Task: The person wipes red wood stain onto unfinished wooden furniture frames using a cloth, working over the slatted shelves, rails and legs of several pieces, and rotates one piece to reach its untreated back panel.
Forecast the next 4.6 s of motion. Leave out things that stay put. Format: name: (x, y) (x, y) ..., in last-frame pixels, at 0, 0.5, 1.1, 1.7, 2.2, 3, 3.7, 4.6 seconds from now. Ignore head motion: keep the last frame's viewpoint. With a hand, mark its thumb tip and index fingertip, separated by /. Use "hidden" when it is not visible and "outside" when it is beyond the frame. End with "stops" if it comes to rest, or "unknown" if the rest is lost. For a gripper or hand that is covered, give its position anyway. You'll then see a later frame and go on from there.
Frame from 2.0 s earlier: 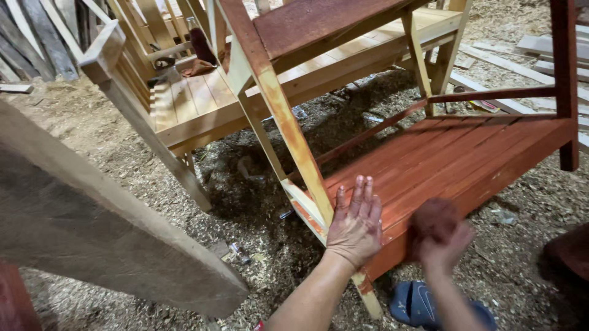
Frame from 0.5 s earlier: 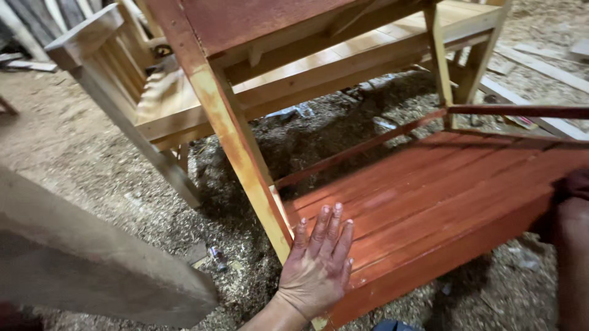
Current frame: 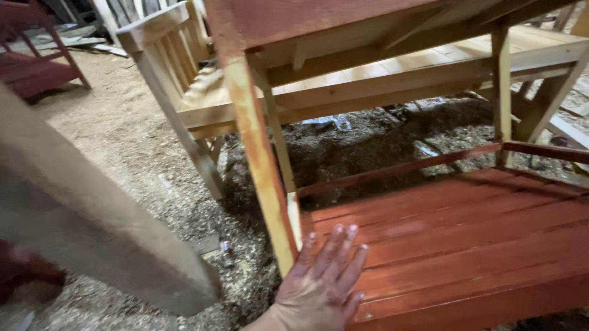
red-stained cloth rag: outside outside (571, 269) outside outside outside outside outside
left hand: (358, 294)/(359, 244) (349, 290)/(351, 240) (368, 280)/(369, 232) (369, 270)/(382, 235) (379, 271)/(397, 241) (364, 279)/(385, 253) (377, 299)/(396, 272) (379, 298)/(402, 272)

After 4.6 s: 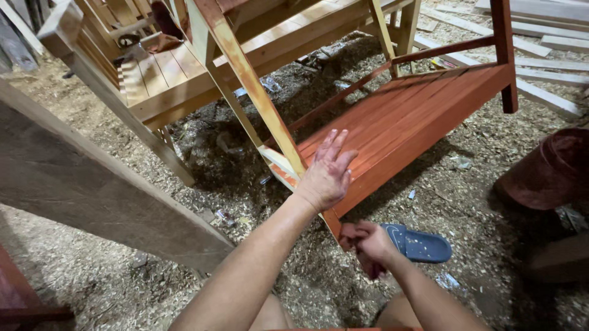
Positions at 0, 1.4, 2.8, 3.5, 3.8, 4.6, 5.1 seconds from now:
red-stained cloth rag: (361, 248) (337, 239) (348, 264) (333, 206) (346, 237) (342, 236) (327, 194)
left hand: (348, 174)/(355, 153) (337, 167)/(348, 153) (318, 187)/(332, 172) (317, 169)/(333, 153) (318, 170)/(332, 155) (315, 161)/(332, 144) (315, 145)/(334, 124)
right hand: (355, 240)/(347, 222) (343, 256)/(337, 241) (353, 274)/(348, 270) (314, 243)/(312, 228) (324, 266)/(327, 258) (316, 255)/(321, 250) (296, 217)/(289, 202)

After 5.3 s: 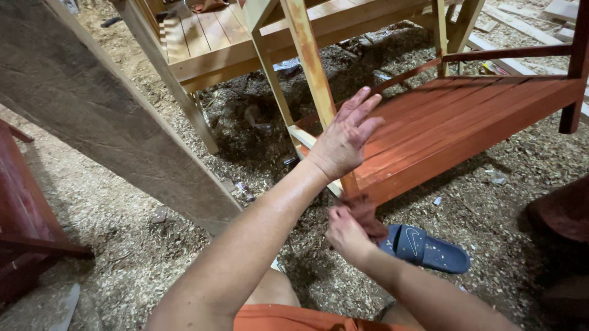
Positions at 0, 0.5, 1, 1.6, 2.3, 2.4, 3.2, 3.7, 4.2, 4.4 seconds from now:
red-stained cloth rag: (364, 217) (375, 255) (407, 227) (370, 238) (364, 229) (363, 228) (366, 229) (361, 234) (367, 231) (369, 228)
left hand: (360, 136)/(380, 121) (355, 143)/(377, 128) (365, 139)/(387, 124) (353, 152)/(366, 143) (360, 157)/(362, 151) stops
right hand: (342, 238)/(346, 230) (356, 268)/(356, 265) (392, 220)/(388, 208) (347, 223)/(342, 223) (347, 215)/(340, 221) (350, 209)/(341, 211) (352, 211)/(344, 208) (356, 233)/(348, 237) (353, 221)/(347, 226) (353, 211)/(345, 210)

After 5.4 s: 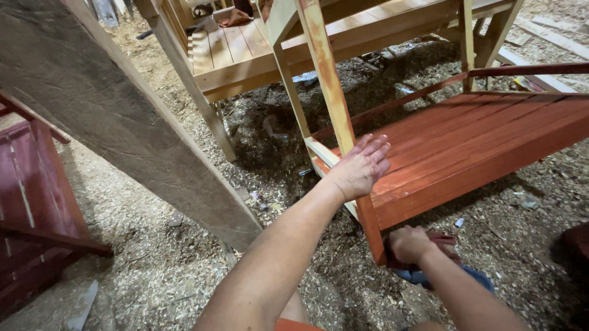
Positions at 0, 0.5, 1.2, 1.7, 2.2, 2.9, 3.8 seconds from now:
red-stained cloth rag: (425, 248) (457, 240) (413, 176) (395, 194) (402, 181) (406, 198) (467, 166)
left hand: (376, 172)/(379, 167) (376, 170)/(380, 164) (377, 164)/(390, 154) (375, 154)/(386, 147) (377, 161)/(386, 146) (375, 161)/(384, 149) (373, 158)/(382, 147)
right hand: (395, 248)/(396, 246) (453, 231)/(455, 218) (412, 204)/(400, 177) (397, 202)/(388, 193) (379, 190)/(374, 185) (417, 201)/(411, 193) (460, 168)/(475, 168)

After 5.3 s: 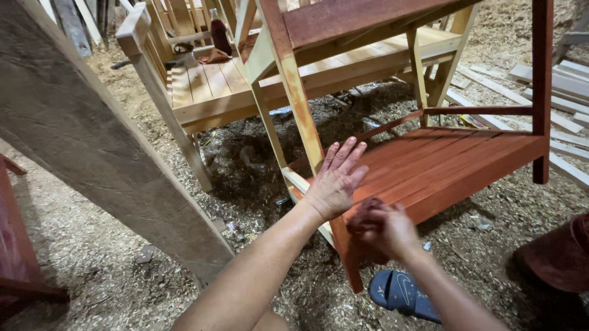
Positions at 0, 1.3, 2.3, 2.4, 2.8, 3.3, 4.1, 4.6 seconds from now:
red-stained cloth rag: (368, 225) (398, 198) (379, 190) (376, 192) (375, 190) (384, 181) (381, 181) (378, 183)
left hand: (354, 183)/(364, 169) (343, 183)/(356, 170) (372, 173)/(376, 158) (371, 167)/(376, 154) (372, 159)/(373, 152) (357, 159)/(360, 154) (382, 140)/(378, 147) (383, 143)/(388, 146)
right hand: (374, 232)/(370, 214) (398, 192)/(395, 189) (381, 185)/(385, 151) (377, 194)/(386, 151) (420, 158)/(411, 143) (429, 139)/(412, 135) (388, 131)/(397, 136) (389, 158)/(397, 136)

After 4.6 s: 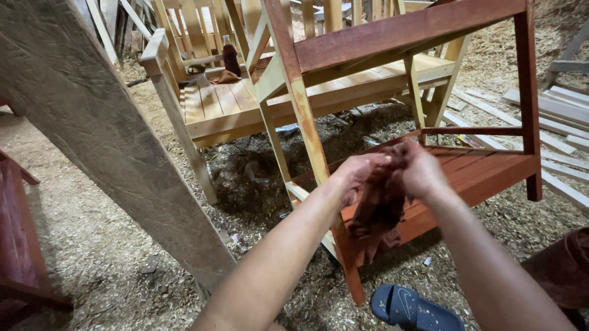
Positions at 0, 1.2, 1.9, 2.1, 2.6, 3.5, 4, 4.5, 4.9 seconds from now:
red-stained cloth rag: (380, 198) (374, 183) (416, 209) (370, 247) (395, 238) (413, 230) (371, 252) (376, 247) (383, 249)
left hand: (384, 160)/(389, 163) (368, 165)/(376, 175) (380, 188)/(379, 186) (375, 188)/(371, 173) (365, 197)/(371, 183) (382, 200)/(387, 184) (379, 193)/(384, 179) (381, 190)/(388, 177) (394, 193)/(403, 181)
right hand: (390, 174)/(398, 154) (409, 195)/(425, 159) (419, 228)/(430, 200) (378, 263)/(395, 229) (399, 255)/(418, 224) (408, 237)/(428, 226) (361, 269)/(383, 248) (378, 271)/(386, 248) (388, 272)/(396, 249)

